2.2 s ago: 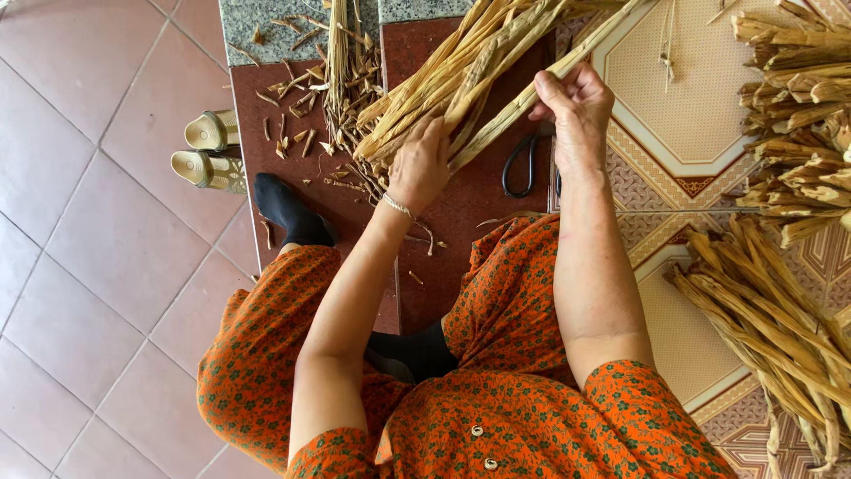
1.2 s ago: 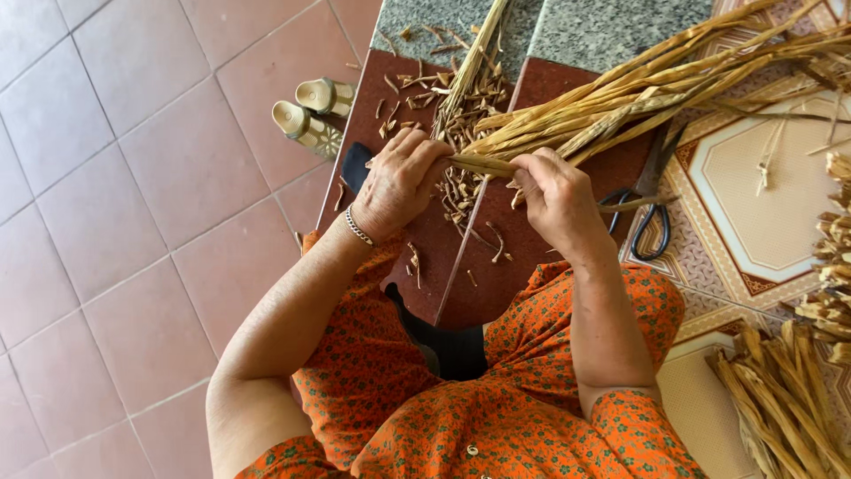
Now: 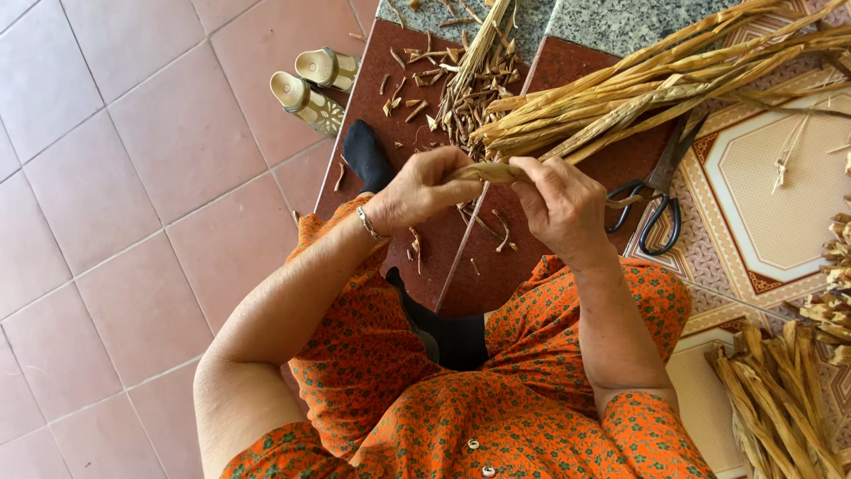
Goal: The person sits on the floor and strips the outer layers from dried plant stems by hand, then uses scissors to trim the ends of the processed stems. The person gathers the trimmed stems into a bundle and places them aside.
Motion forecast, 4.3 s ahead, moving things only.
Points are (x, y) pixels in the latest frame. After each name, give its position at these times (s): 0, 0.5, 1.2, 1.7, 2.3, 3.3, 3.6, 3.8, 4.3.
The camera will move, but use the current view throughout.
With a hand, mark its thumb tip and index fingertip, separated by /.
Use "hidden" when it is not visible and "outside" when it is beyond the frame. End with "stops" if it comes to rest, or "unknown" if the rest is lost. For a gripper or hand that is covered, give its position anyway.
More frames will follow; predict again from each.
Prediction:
bundle of dried plant stems: (632, 90) (632, 90) (632, 90) (632, 90) (632, 90) (632, 90) (621, 81) (620, 78) (611, 80)
single dried plant stem: (519, 173) (523, 191) (530, 201) (539, 201) (611, 147) (659, 109) (669, 136) (665, 133) (680, 123)
left hand: (475, 186)/(469, 181) (484, 196)/(482, 202) (509, 210)/(507, 197) (501, 196)/(496, 190) (476, 179)/(475, 165) (520, 148)/(518, 146) (523, 151)/(513, 144) (518, 129)/(511, 123) (535, 167)/(530, 86)
right hand: (512, 179)/(518, 164) (517, 181)/(517, 178) (514, 192)/(517, 192) (516, 195)/(519, 188) (570, 172)/(587, 150) (625, 136)/(629, 136) (580, 151)/(586, 169) (583, 129)/(579, 160) (565, 130)/(551, 145)

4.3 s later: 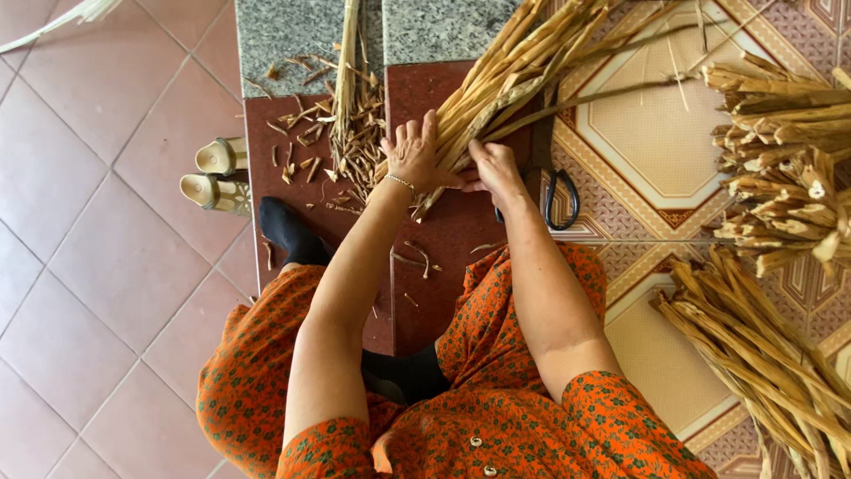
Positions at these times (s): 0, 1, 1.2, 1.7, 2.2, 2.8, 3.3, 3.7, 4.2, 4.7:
black-handled scissors: (543, 162) (543, 162) (543, 162) (543, 162) (543, 162) (543, 162) (543, 162) (584, 150) (605, 136) (422, 234)
bundle of dried plant stems: (492, 87) (545, 170) (507, 191) (397, 223) (285, 266) (372, 220) (377, 197) (304, 235) (251, 277) (267, 257)
left hand: (457, 184)/(425, 111) (439, 270)/(423, 212) (465, 259)/(418, 176) (428, 178)/(425, 166) (309, 178)/(313, 181) (335, 188)/(335, 198) (333, 194)/(334, 199) (324, 184)/(330, 197) (300, 192)/(306, 201) (313, 186)/(322, 188)
right hand: (472, 140)/(466, 157) (508, 139)/(509, 123) (471, 171)/(475, 161) (409, 262)/(411, 214) (564, 187)/(584, 178) (603, 139)/(612, 142) outside (571, 203)/(590, 186) (584, 162)/(613, 138) (479, 275)/(427, 226)

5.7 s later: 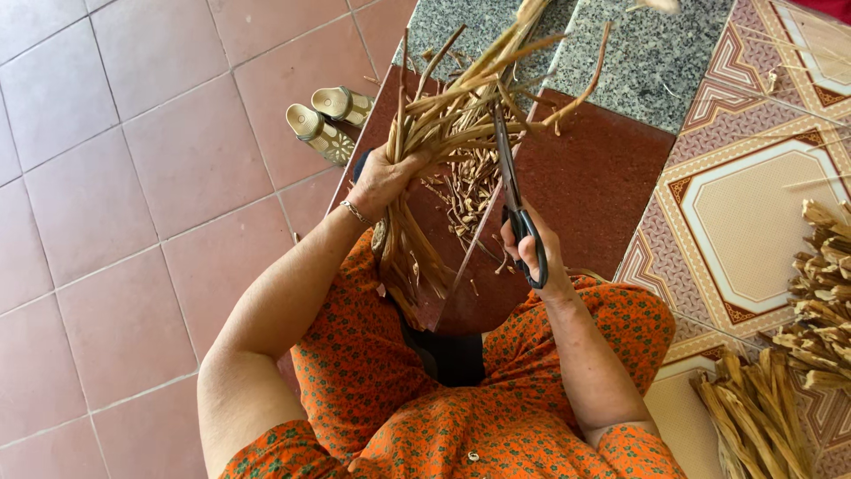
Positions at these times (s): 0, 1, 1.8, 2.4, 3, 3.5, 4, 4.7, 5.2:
black-handled scissors: (513, 197) (540, 194) (514, 197) (491, 196) (542, 206) (559, 199) (578, 194) (595, 189) (519, 218)
bundle of dried plant stems: (403, 160) (405, 162) (418, 179) (419, 176) (404, 172) (427, 210) (441, 231) (402, 191) (379, 168)
left hand: (426, 152)/(430, 157) (432, 157)/(436, 152) (451, 175)/(453, 174) (450, 179)/(453, 171) (419, 177)/(425, 166) (442, 227)/(440, 195) (442, 247)/(452, 223) (412, 198)/(409, 189) (399, 170)/(397, 158)
right hand: (531, 240)/(507, 194) (546, 251)/(529, 193) (508, 233)/(514, 184) (483, 229)/(489, 186) (540, 241)/(531, 204) (571, 222)/(542, 201) (592, 209)/(560, 197) (595, 204)/(573, 197) (555, 242)/(499, 218)

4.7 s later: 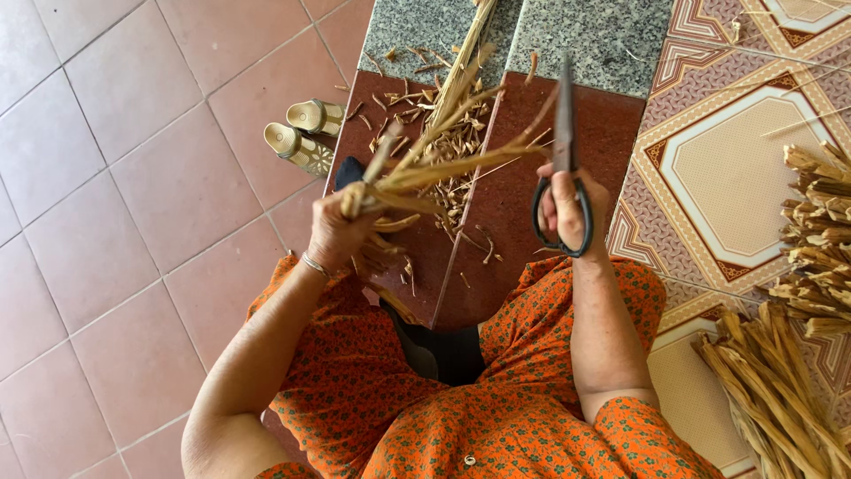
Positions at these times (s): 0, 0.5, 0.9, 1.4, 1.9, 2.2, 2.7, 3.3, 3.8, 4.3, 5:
black-handled scissors: (562, 162) (487, 206) (478, 204) (520, 186) (445, 240) (442, 236) (483, 185) (502, 174) (522, 171) (462, 214) (466, 204)
bundle of dried plant stems: (372, 197) (344, 179) (384, 209) (350, 184) (322, 183) (314, 183) (331, 187) (352, 194) (337, 193) (333, 190) (364, 201)
left hand: (384, 202)/(379, 193) (365, 176)/(361, 165) (395, 210)/(388, 189) (366, 181)/(365, 170) (318, 156)/(333, 170) (310, 153)/(326, 168) (332, 162)/(347, 174) (371, 193)/(374, 195) (349, 171)/(361, 185) (324, 158)/(349, 184) (376, 180)/(384, 210)
right hand: (563, 178)/(544, 173) (524, 225)/(471, 208) (529, 201)/(454, 222) (545, 213)/(492, 186) (467, 269)/(432, 244) (469, 247)/(424, 234) (498, 212)/(468, 182) (514, 201)/(490, 171) (530, 194)/(499, 179) (465, 245)/(458, 203) (453, 229)/(461, 187)

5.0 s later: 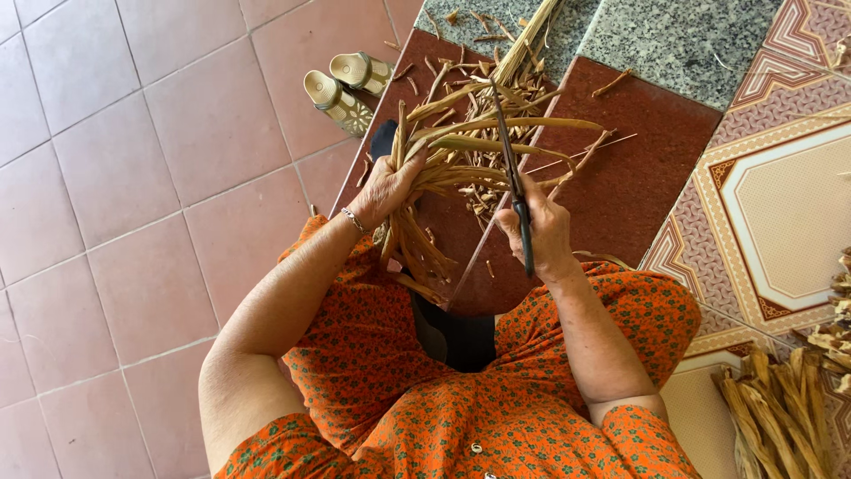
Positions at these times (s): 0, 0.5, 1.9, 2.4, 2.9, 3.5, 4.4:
black-handled scissors: (516, 189) (595, 177) (557, 168) (573, 168) (501, 202) (516, 190) (491, 193)
bundle of dried plant stems: (406, 166) (362, 140) (357, 138) (355, 137) (355, 133) (367, 144) (363, 135)
left hand: (423, 147)/(424, 179) (385, 127)/(380, 138) (364, 121)/(367, 128) (366, 122)/(366, 128) (367, 116)/(369, 128) (392, 135)/(383, 139) (376, 118)/(378, 126)
right hand: (499, 213)/(512, 170) (608, 201)/(564, 174) (574, 182)/(537, 174) (581, 176)/(550, 179) (520, 213)/(490, 203) (531, 193)/(498, 203) (519, 189)/(472, 207)

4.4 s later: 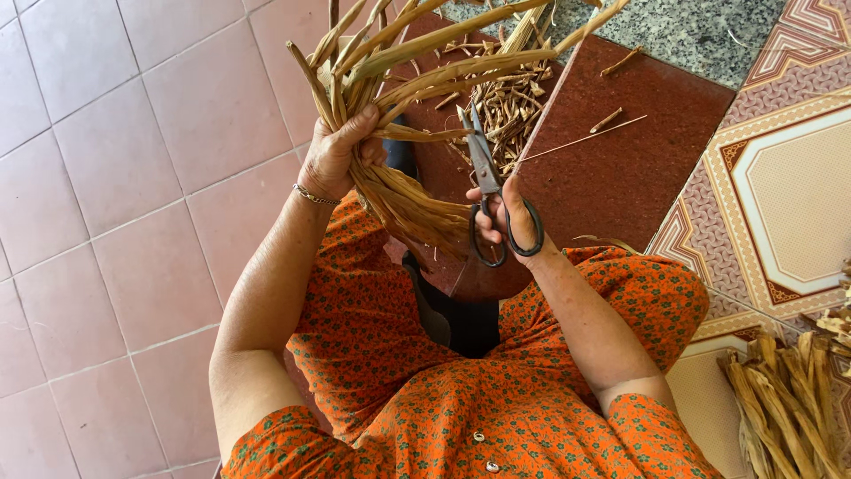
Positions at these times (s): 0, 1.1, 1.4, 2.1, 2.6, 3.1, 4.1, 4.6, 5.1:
black-handled scissors: (489, 184) (491, 171) (525, 176) (505, 170) (544, 162) (631, 153) (640, 157) stops
bundle of dried plant stems: (356, 126) (385, 139) (341, 113) (343, 140) (332, 123) (337, 114) (382, 100) (627, 186) outside
left hand: (369, 109)/(372, 118) (397, 127)/(402, 124) (347, 90)/(357, 97) (339, 133)/(377, 136) (325, 105)/(342, 107) (362, 102)/(354, 89) (409, 81)/(414, 64) (579, 267)/(635, 135) outside
right hand: (517, 179)/(470, 198) (510, 174)/(477, 188) (537, 174)/(507, 187) (541, 164)/(484, 179) (535, 165)/(523, 178) (607, 165)/(641, 159) (458, 219)/(512, 154) (567, 205)/(587, 180) outside

